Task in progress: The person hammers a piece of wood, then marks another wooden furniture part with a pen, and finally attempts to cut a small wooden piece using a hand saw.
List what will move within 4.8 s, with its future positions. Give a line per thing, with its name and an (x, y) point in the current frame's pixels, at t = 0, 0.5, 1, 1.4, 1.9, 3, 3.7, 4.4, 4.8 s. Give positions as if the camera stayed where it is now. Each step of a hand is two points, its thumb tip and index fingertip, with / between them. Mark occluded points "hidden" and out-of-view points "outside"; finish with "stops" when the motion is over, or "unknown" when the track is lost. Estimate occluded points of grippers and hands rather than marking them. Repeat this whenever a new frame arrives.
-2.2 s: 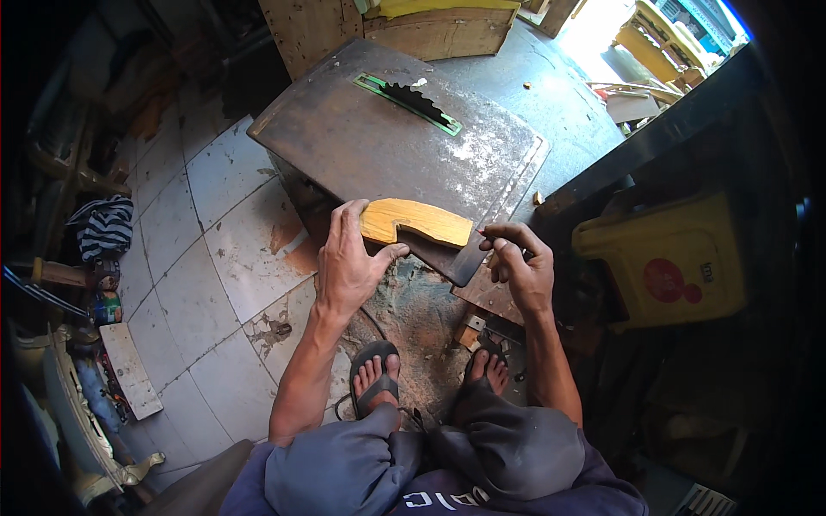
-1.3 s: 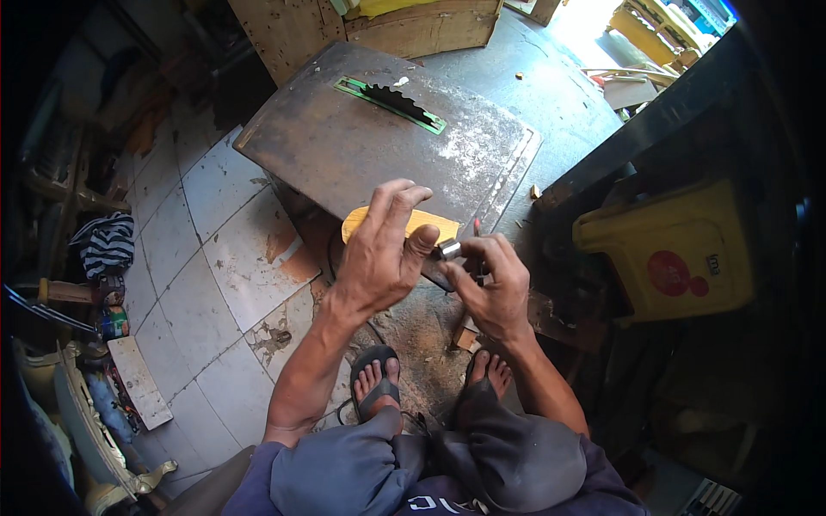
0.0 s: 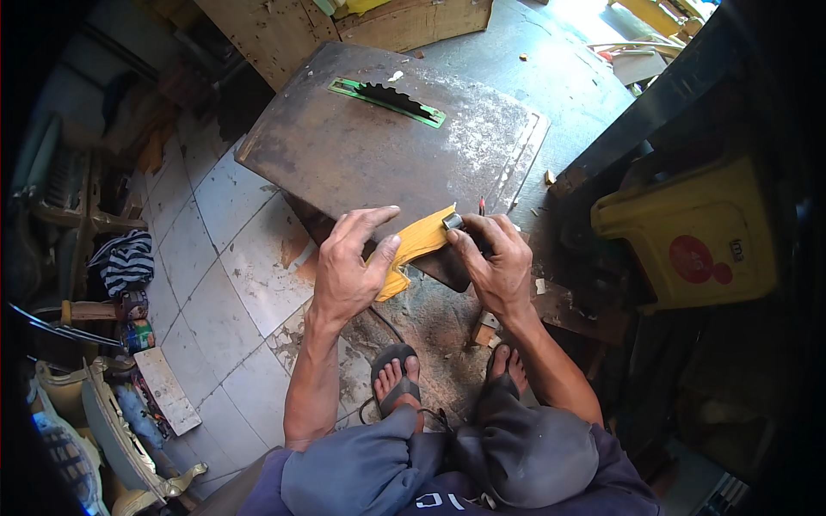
curved yellow wooden piece: (408, 245) (418, 228) (422, 228) (422, 230) (423, 232) (411, 219) stops
black pen with red tip: (483, 214) (475, 216) (476, 214) (458, 268) (454, 260) (484, 199) (461, 222) (463, 220) (460, 213)
small metal ring: (453, 222) (446, 221) (448, 218) (447, 223) (450, 227) (461, 193) stops
left hand: (396, 242)/(394, 208) (428, 267)/(446, 216) (429, 259)/(446, 215) (423, 254)/(442, 215) (423, 253)/(443, 213) (416, 239)/(425, 202) (415, 246)/(416, 219) stops
right hand: (455, 236)/(464, 220) (451, 236)/(460, 220) (448, 236)/(458, 217) (457, 271)/(453, 247) (439, 260)/(451, 250) (467, 198)/(474, 183) (452, 218)/(442, 220) (456, 217)/(445, 224) (459, 208)/(449, 217)

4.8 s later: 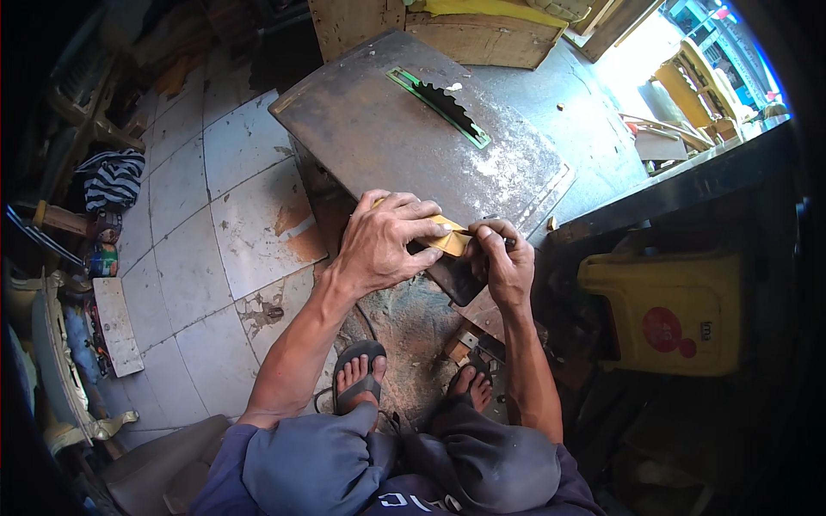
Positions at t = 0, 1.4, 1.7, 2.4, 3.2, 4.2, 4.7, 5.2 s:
black pen with red tip: (480, 235) (478, 240) (479, 241) (485, 246) (488, 248) (484, 248) (484, 249) (480, 256)
left hand: (433, 254)/(441, 229) (439, 250)/(445, 231) (440, 251)/(445, 231) (439, 248)/(444, 226) (445, 229)/(441, 207) (444, 222)/(440, 207) stops
right hand: (481, 230)/(468, 234) (488, 230)/(475, 234) (484, 235)/(471, 242) (486, 244)/(475, 237) (473, 243)/(469, 236) (469, 243)/(463, 235) stops

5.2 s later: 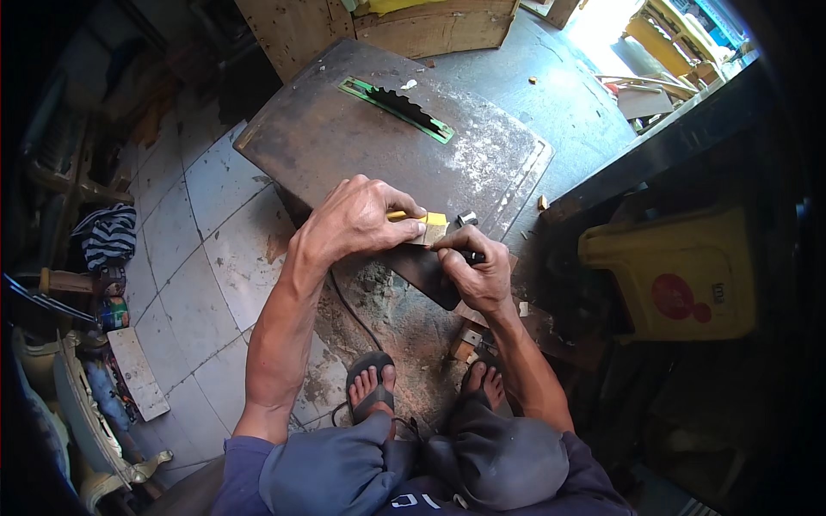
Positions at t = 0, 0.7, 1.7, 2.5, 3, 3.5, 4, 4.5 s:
curved yellow wooden piece: (416, 223) (402, 215) (410, 230) (408, 222) (402, 220) (404, 220) (405, 220) (397, 221)
black pen with red tip: (462, 254) (459, 252) (455, 248) (452, 236) (450, 233) (450, 240) (450, 241) (463, 247)
left hand: (417, 226)/(412, 210) (402, 230)/(413, 199) (412, 231)/(418, 210) (408, 217)/(411, 206) (408, 215)/(409, 206) (409, 216)/(409, 205) (409, 216)/(409, 207) (407, 239)/(404, 209)
right hand: (445, 248)/(440, 240) (443, 249)/(440, 239) (440, 243)/(438, 232) (435, 230)/(433, 219) (434, 228)/(431, 222) (435, 236)/(432, 231) (434, 242)/(432, 238) (451, 248)/(441, 241)

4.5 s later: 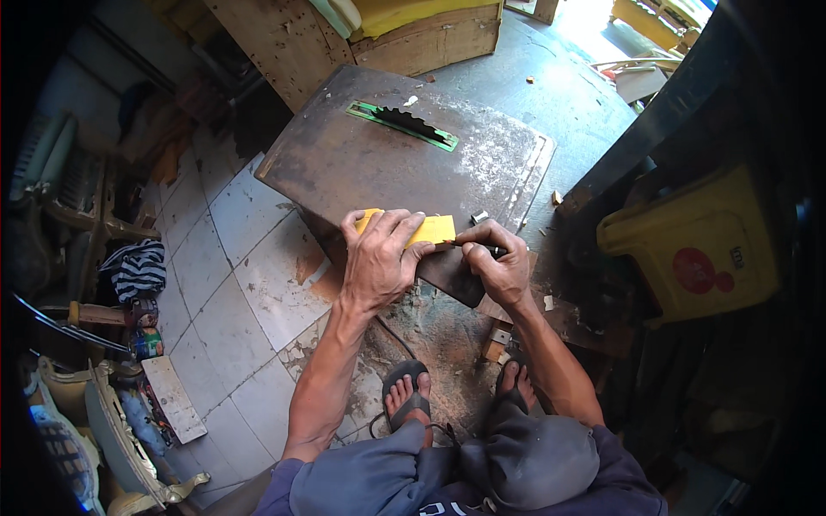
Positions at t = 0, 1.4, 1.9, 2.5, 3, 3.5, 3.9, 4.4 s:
curved yellow wooden piece: (416, 228) (426, 233) (428, 227) (431, 240) (434, 248) (433, 243) (411, 218) (366, 246)
black pen with red tip: (480, 246) (467, 255) (482, 237) (480, 237) (486, 243) (487, 232) (557, 352) hidden
left hand: (427, 245)/(421, 217) (425, 229)/(423, 221) (420, 187)/(403, 216) (418, 209)/(404, 229) (421, 219)/(407, 235) (419, 212)/(405, 229) (414, 214)/(394, 201) (380, 257)/(356, 236)
right hand: (469, 248)/(459, 243) (458, 250)/(449, 248) (470, 237)/(458, 230) (470, 236)/(458, 233) (471, 243)/(461, 241) (474, 230)/(463, 227) (549, 355)/(553, 337) (589, 450)/(603, 451)

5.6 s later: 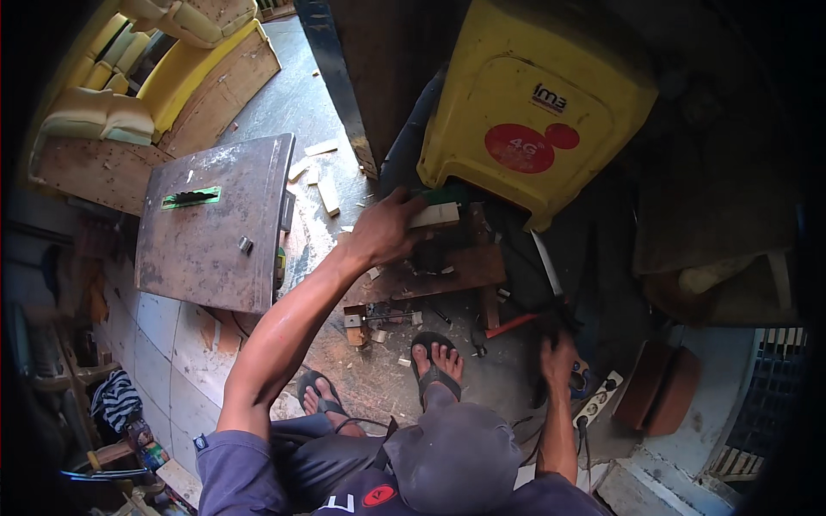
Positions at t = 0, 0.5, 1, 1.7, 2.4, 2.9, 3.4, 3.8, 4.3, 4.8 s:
curved yellow wooden piece: (429, 217) (422, 221) (378, 234) (415, 237) (407, 278) (392, 286) (381, 279) (399, 273) (412, 270) (414, 270)
left hand: (427, 233)/(424, 202) (421, 237)/(419, 208) (386, 253)/(370, 225) (415, 257)/(410, 222) (406, 297)/(402, 263) (387, 307)/(388, 270) (381, 298)/(375, 262) (400, 292)/(394, 262) (408, 286)/(407, 258) (412, 285)/(410, 256)
right hand: (550, 337)/(555, 325) (490, 304)/(491, 296) (386, 181)/(389, 214) (393, 198)/(425, 214) (345, 237)/(368, 261) (347, 230)/(363, 263) (348, 222)/(363, 258) (365, 232)/(384, 250) (393, 247)/(398, 257) (355, 245)/(373, 252)

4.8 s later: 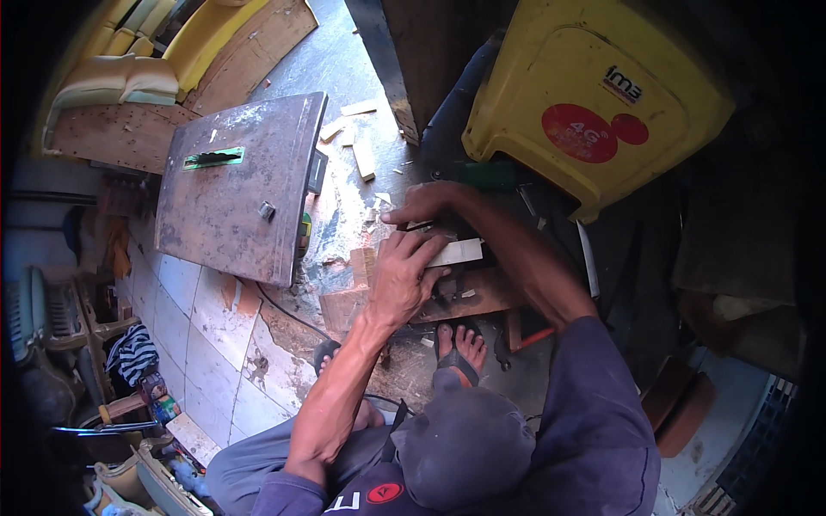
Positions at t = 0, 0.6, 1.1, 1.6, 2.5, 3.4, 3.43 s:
curved yellow wooden piece: (448, 253) (441, 256) (448, 253) (480, 246) (424, 232) (413, 226) (413, 226)
hand saw with blue handle: (627, 277) (627, 277) (627, 277) (618, 321) (667, 370) (499, 355) (498, 355)
left hand: (443, 269)/(445, 237) (438, 273)/(438, 241) (438, 270)/(443, 238) (471, 261)/(473, 233) (423, 250)/(413, 223) (413, 226)/(395, 227) (414, 226)/(395, 227)
right hand: (386, 217)/(405, 225) (407, 205)/(413, 232) (500, 234)/(500, 222) (576, 398)/(592, 386) (691, 469)/(701, 449) (525, 424)/(537, 416) (526, 425)/(537, 417)

